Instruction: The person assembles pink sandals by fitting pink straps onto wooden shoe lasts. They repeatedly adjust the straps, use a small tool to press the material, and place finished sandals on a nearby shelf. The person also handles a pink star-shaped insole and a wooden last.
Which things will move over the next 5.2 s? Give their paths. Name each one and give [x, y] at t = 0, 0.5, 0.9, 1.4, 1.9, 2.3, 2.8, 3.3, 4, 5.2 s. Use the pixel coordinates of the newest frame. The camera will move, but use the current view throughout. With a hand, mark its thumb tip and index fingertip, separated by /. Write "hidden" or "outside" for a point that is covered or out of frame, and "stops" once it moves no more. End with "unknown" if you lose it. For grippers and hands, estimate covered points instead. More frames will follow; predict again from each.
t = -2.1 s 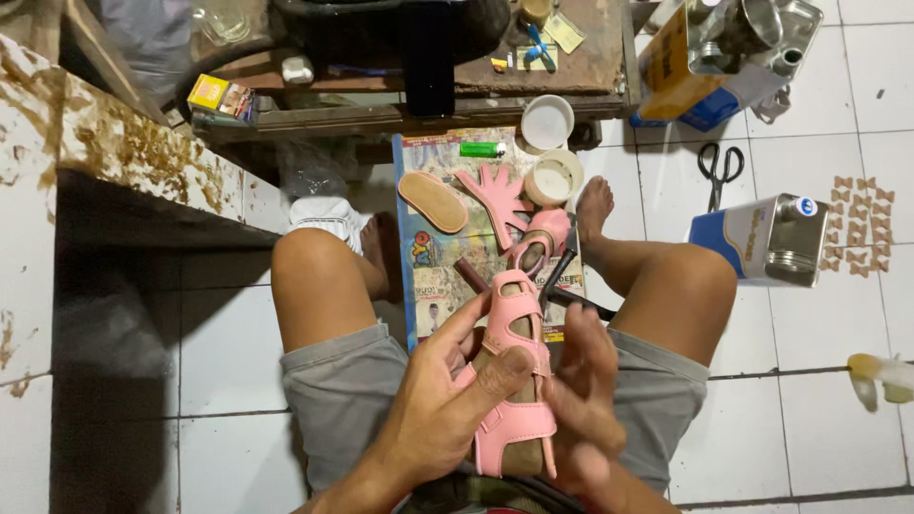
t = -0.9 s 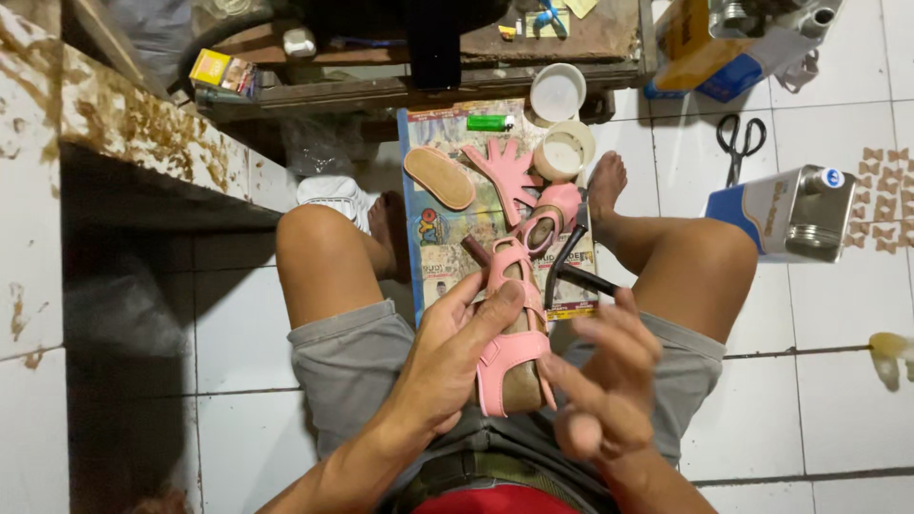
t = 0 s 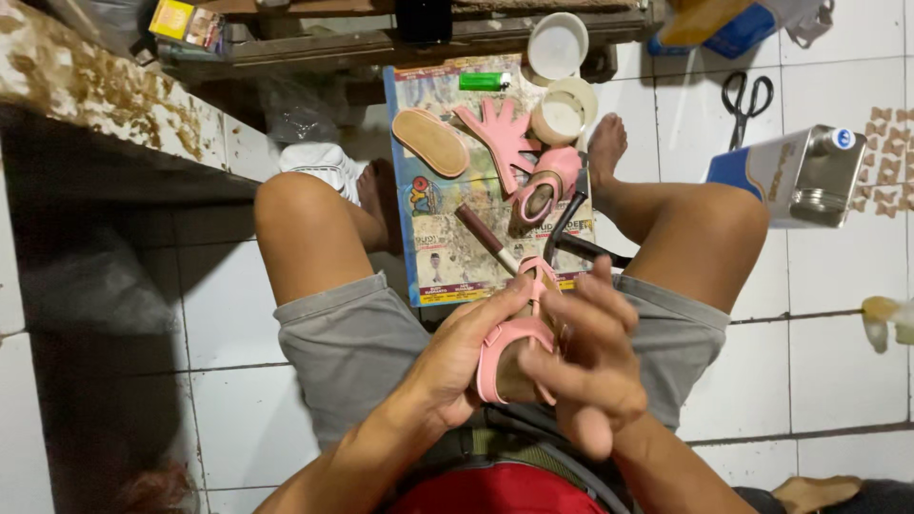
pink sandal on wooden last: [518, 336] [521, 336] [520, 339] [522, 355] [526, 371] [537, 384] [534, 378] [549, 371] [552, 382] [425, 311]
left hand: [516, 282]/[550, 302] [522, 323]/[517, 246] [527, 327]/[514, 244] [533, 341]/[518, 256] [544, 370]/[526, 270] [560, 421]/[539, 292] [554, 423]/[534, 284] [550, 434]/[560, 309] [506, 413]/[562, 351] [364, 256]/[439, 254]
right hand: [592, 436]/[526, 356] [617, 449]/[560, 359] [610, 473]/[558, 363] [624, 461]/[559, 363] [615, 437]/[560, 348] [636, 438]/[573, 335] [658, 443]/[588, 345] [654, 468]/[590, 361] [657, 460]/[586, 371] [542, 145]/[558, 105]

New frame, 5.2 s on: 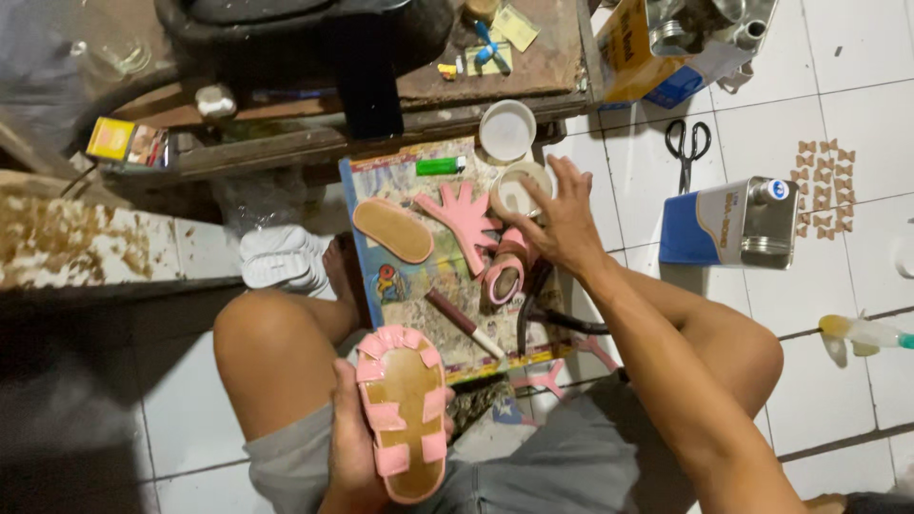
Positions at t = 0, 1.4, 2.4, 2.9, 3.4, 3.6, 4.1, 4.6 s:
pink sandal on wooden last: [403, 413] [454, 395] outside [518, 512] [528, 501] [530, 495] [516, 501] [450, 472]
left hand: [334, 365]/[412, 347] [390, 350]/[457, 335] [520, 507]/[483, 402] outside/[495, 419] outside/[506, 453] outside/[509, 456] outside [374, 391]/[465, 372]
right hand: [504, 216]/[515, 177] outside/[497, 440] outside/[540, 470] outside/[562, 460] outside/[565, 497] outside/[589, 486] outside/[564, 491] [586, 469]/[504, 395]

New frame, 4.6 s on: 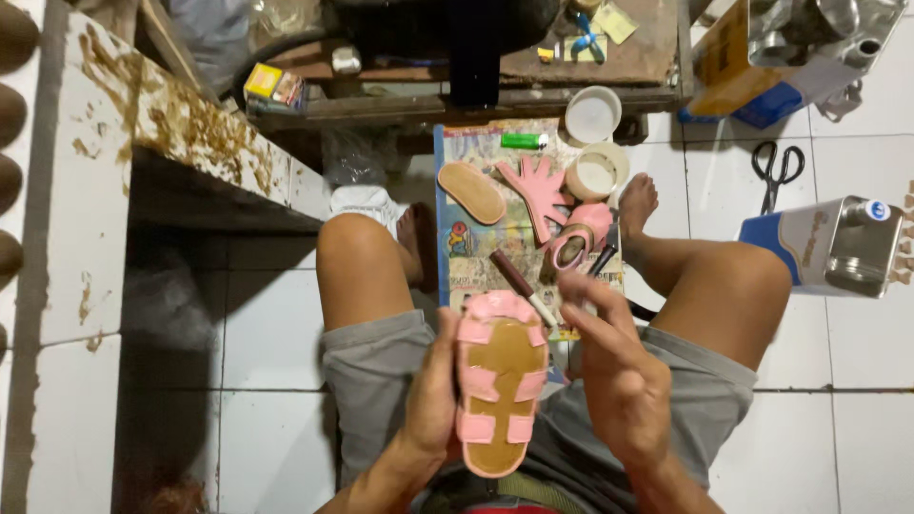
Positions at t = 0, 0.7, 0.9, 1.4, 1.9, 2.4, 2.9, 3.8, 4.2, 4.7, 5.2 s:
pink sandal on wooden last: [500, 383] [462, 338] [422, 321] [139, 487] outside outside outside hidden hidden hidden hidden
pink sandal on wooden last: [578, 238] [578, 238] [578, 238] [578, 238] [578, 238] [578, 238] [578, 238] [578, 238] [594, 236] [491, 209] [555, 251]
left hand: [442, 304]/[523, 309] [420, 274]/[491, 270] [351, 282]/[411, 252] outside outside [276, 396]/[287, 408] [239, 504]/outside [552, 251]/[547, 243] [578, 266]/[584, 212] [457, 242]/[468, 220] [550, 318]/[539, 272]
right hand: [634, 381]/[562, 317] [520, 367]/[564, 219] [486, 317]/[492, 155] [257, 447]/[123, 260] outside outside outside [592, 276]/[631, 235] [615, 204]/[623, 170] [579, 215]/[592, 185] [615, 251]/[608, 254]

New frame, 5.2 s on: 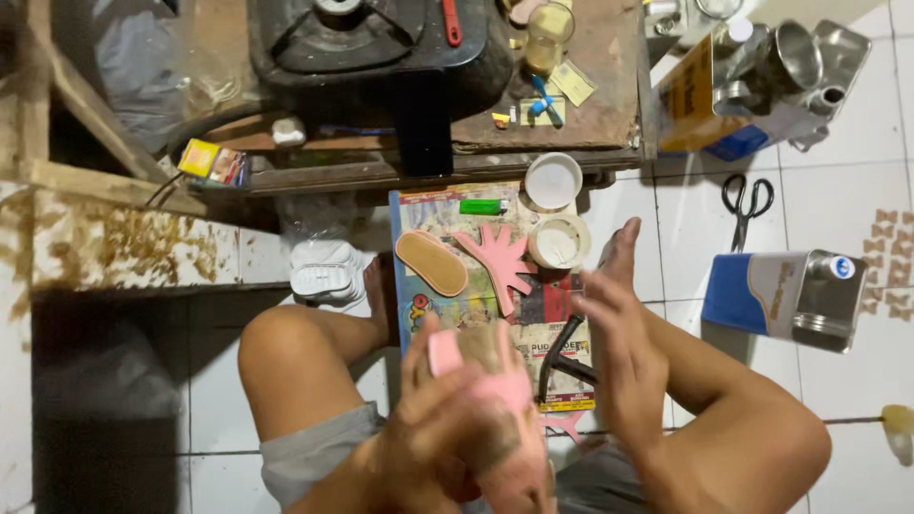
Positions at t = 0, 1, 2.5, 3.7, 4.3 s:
pink sandal on wooden last: [493, 421] outside outside outside [475, 513]
left hand: [504, 442]/[486, 409] outside outside outside [493, 504]/outside
right hand: [577, 332]/[572, 332] outside outside outside outside/[515, 513]

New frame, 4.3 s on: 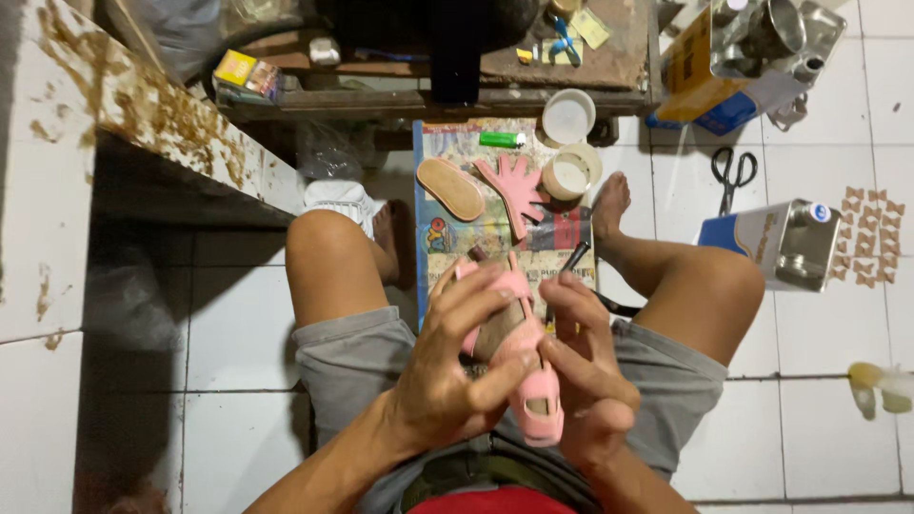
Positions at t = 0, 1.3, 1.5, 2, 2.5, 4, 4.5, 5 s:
pink sandal on wooden last: [513, 350] [471, 310] [470, 314] [518, 277] [556, 314] [552, 362] [535, 364] [470, 325]
left hand: [520, 369]/[529, 358] [488, 344]/[466, 286] [487, 342]/[457, 281] [524, 309]/[514, 248] [553, 337]/[561, 268] [572, 404]/[573, 303] [548, 365]/[554, 303] [469, 316]/[468, 272]
right hand: [615, 440]/[543, 369] [558, 231]/[577, 195] [548, 203]/[566, 166] [623, 256]/[590, 244] [637, 380]/[576, 299] [636, 378]/[582, 307] [631, 363]/[588, 320] [554, 204]/[570, 168]

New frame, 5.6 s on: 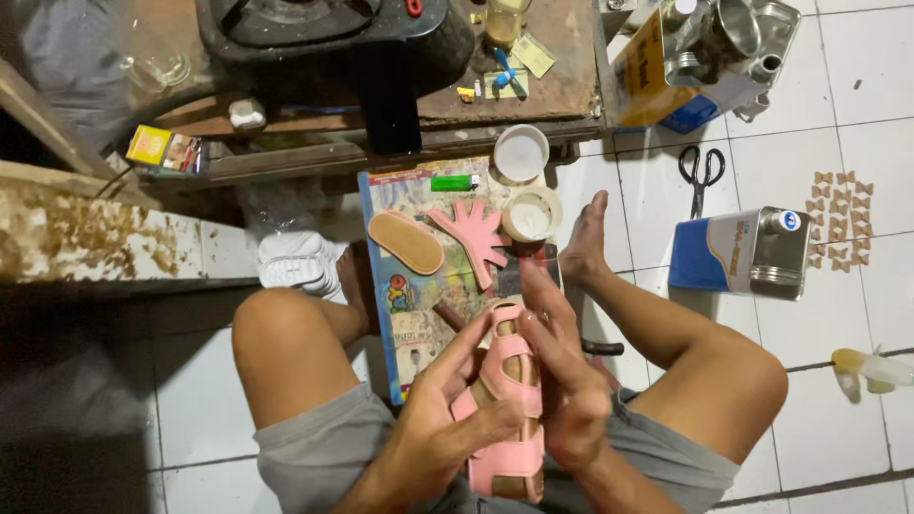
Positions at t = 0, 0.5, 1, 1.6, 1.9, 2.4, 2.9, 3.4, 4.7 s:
pink sandal on wooden last: [507, 403] [509, 445] [516, 450] [507, 432] [501, 423] [504, 433] [512, 449] [507, 463] [518, 503]
left hand: [511, 413]/[495, 314] [523, 451]/[514, 342] [521, 442]/[509, 344] [509, 409]/[517, 344] [497, 391]/[511, 342] [500, 393]/[526, 364] [503, 394]/[540, 407] [514, 458]/[497, 356] outside/[507, 383]
right hand: [561, 406]/[530, 336] [585, 449]/[537, 364] [602, 475]/[531, 383] outside/[550, 463] outside/[536, 462] outside/[532, 477] outside/[529, 488] outside/[535, 467] outside/[556, 481]

